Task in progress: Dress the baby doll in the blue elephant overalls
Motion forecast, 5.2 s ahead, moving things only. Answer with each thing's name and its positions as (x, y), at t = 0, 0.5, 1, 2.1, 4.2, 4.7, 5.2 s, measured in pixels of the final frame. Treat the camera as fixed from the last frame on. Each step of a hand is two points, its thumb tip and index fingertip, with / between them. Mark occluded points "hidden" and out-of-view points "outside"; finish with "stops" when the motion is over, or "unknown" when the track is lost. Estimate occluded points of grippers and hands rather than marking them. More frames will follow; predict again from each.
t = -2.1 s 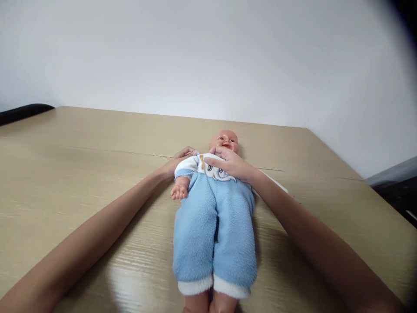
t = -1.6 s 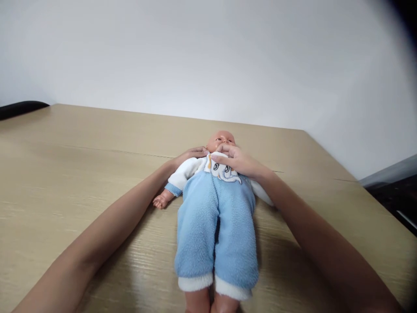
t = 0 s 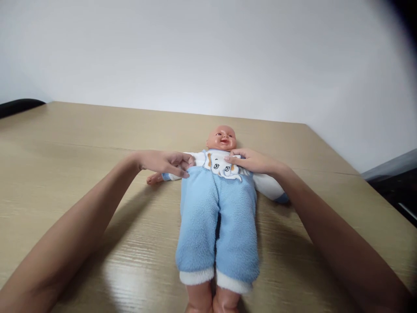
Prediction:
left hand: (190, 181)/(189, 172) (193, 164)/(191, 163) (247, 165)/(247, 162) (250, 160)/(251, 154) (242, 151)/(241, 147) (240, 151)/(240, 147) (240, 154)/(239, 151)
right hand: (222, 158)/(223, 161) (237, 161)/(239, 161) (276, 194)/(280, 180) (252, 175)/(248, 163) unknown

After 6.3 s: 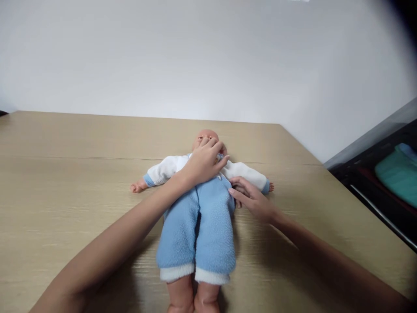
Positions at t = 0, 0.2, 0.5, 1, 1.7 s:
left hand: (228, 157)/(224, 155) (234, 163)/(228, 165) (234, 182)/(224, 180) (238, 176)/(238, 168) (244, 188)/(249, 165)
right hand: (229, 188)/(228, 186) (229, 187)/(233, 192) (231, 184)/(234, 182) (235, 180)/(236, 176) (261, 187)/(266, 177)

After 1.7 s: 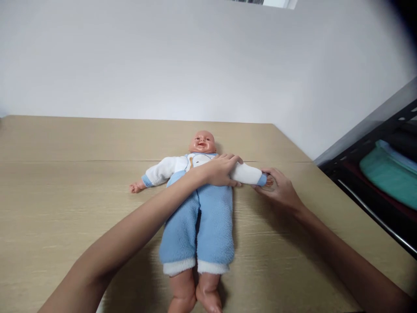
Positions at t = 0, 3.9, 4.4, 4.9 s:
blue elephant overalls: (199, 207) (146, 193) (161, 197) (178, 203)
right hand: (254, 184)/(259, 175) (187, 180)/(192, 180) (226, 202)/(227, 199) (227, 195)/(229, 191)

